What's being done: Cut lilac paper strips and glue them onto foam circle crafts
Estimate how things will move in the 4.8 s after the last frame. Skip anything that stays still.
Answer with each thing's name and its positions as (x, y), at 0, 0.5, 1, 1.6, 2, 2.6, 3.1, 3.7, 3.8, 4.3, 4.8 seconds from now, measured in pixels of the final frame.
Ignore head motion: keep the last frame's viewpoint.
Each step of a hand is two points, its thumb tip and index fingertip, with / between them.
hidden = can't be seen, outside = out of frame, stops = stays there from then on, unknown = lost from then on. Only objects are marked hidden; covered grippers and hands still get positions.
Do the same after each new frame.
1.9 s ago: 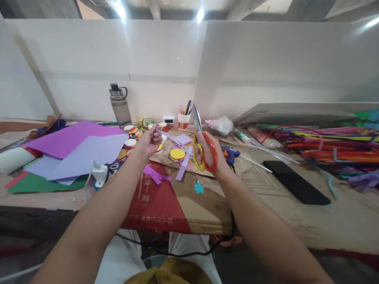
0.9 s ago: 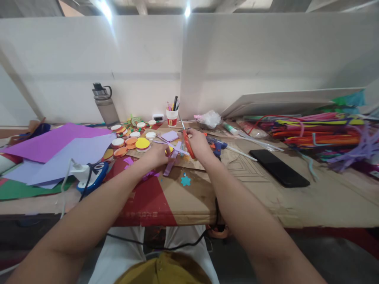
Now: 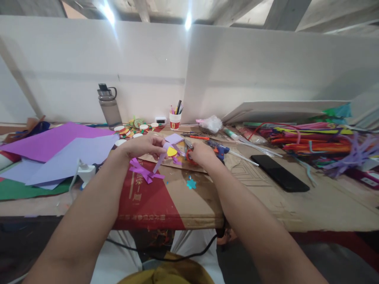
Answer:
long lilac paper strip: (162, 157) (181, 149) (176, 148) (174, 149) (169, 151) (162, 149) (164, 148) (163, 152) (163, 152) (176, 140) (178, 139)
left hand: (167, 154)/(165, 153) (181, 158)/(178, 160) (182, 144)/(180, 151) (182, 142)/(179, 147) (179, 138)/(182, 144) (175, 143)/(173, 146) (172, 142)/(169, 148) (176, 146)/(176, 152) (177, 145)/(178, 150) (179, 146)/(179, 147) (178, 143)/(178, 146)
right hand: (191, 152)/(193, 151) (183, 133)/(180, 140) (181, 134)/(176, 140) (182, 136)/(179, 136) (181, 135)/(179, 135) (176, 142)/(174, 138) (175, 146)/(173, 141) (175, 145)/(177, 145) (175, 144)/(177, 145) (178, 141)/(181, 132) (178, 139)/(181, 141)

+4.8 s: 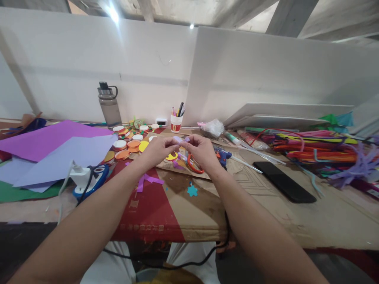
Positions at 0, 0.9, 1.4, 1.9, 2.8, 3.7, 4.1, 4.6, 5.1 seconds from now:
right hand: (180, 143)/(183, 144) (184, 139)/(185, 145) (185, 140)/(186, 146) (188, 138)/(188, 144) (182, 142)/(182, 145) (185, 138)/(186, 143) (184, 141)/(184, 145) (188, 138)/(189, 143) (180, 145)/(179, 146)

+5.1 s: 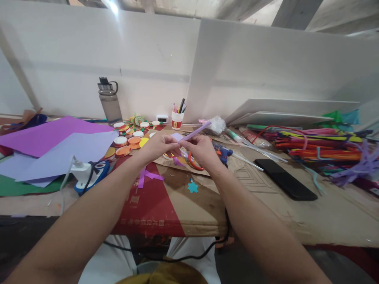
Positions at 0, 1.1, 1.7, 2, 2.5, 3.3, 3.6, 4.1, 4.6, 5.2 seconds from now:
long lilac paper strip: (188, 137) (191, 137) (199, 132) (200, 133) (207, 129) (210, 129) (210, 129) (207, 129) (207, 130) (200, 130)
left hand: (183, 145)/(181, 150) (182, 148)/(181, 149) (180, 146)/(179, 148) (182, 146)/(180, 149) (182, 146)/(180, 145) (183, 141)/(181, 145) (182, 142)/(180, 145) (177, 137)/(180, 144) (181, 143)/(181, 147) (181, 148)/(178, 151)
right hand: (180, 141)/(180, 142) (180, 142)/(180, 142) (186, 136)/(186, 138) (181, 141)/(180, 142) (188, 134)/(187, 137) (187, 135)/(187, 137) (188, 135)/(187, 138) (187, 136)/(187, 139) stops

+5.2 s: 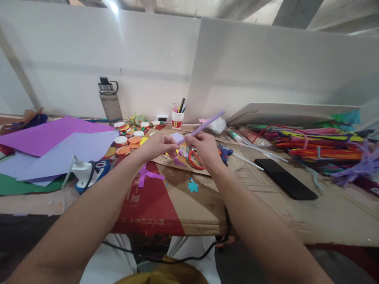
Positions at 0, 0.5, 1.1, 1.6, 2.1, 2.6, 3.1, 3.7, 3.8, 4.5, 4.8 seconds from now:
red and yellow handled scissors: (194, 157) (194, 157) (194, 157) (194, 157) (194, 152) (195, 139) (187, 137) (187, 140) (188, 140) (188, 139) (186, 141)
long lilac paper strip: (200, 129) (191, 134) (190, 134) (191, 135) (161, 119) (157, 116) (163, 118) (170, 120) (171, 120) (169, 125) (155, 117)
left hand: (181, 147)/(178, 151) (170, 145)/(169, 149) (169, 145)/(166, 148) (172, 153)/(172, 153) (167, 130)/(166, 132) (162, 127)/(166, 128) (170, 128)/(175, 129) (177, 131)/(180, 133) (177, 132)/(181, 134) (177, 134)/(172, 136) (164, 124)/(159, 125)
right hand: (185, 136)/(185, 140) (199, 126)/(200, 133) (206, 122)/(201, 126) (208, 119)/(203, 119) (192, 158)/(196, 156) (187, 143)/(190, 138) (178, 142)/(180, 136) (176, 145)/(181, 134) stops

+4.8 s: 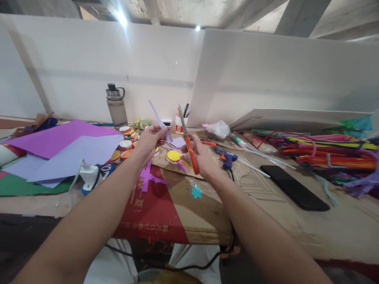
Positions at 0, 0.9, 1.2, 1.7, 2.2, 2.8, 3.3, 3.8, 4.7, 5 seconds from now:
red and yellow handled scissors: (191, 146) (181, 156) (181, 155) (180, 156) stops
long lilac paper strip: (160, 122) (151, 119) (151, 119) (152, 119) (153, 120) (152, 119) (152, 120) (152, 119) (151, 122) (152, 122)
left hand: (169, 128)/(164, 130) (156, 124)/(154, 124) (158, 124)/(155, 125) (159, 124)/(157, 125) (159, 125)/(156, 126) (159, 125)/(155, 126) (159, 125)/(155, 126) (157, 124)/(155, 126) (153, 122)/(150, 124) (154, 122)/(151, 124)

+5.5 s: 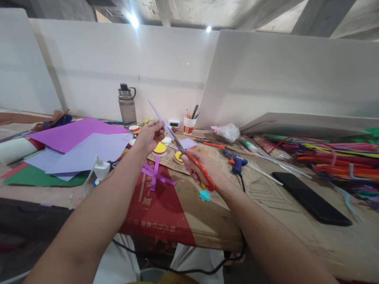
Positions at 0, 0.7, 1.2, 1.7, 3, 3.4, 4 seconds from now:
left hand: (165, 122)/(161, 124) (168, 124)/(165, 126) (168, 125)/(165, 126) (166, 123)/(164, 125) (170, 127)/(168, 127) (165, 122)/(164, 124) (166, 122)/(163, 125)

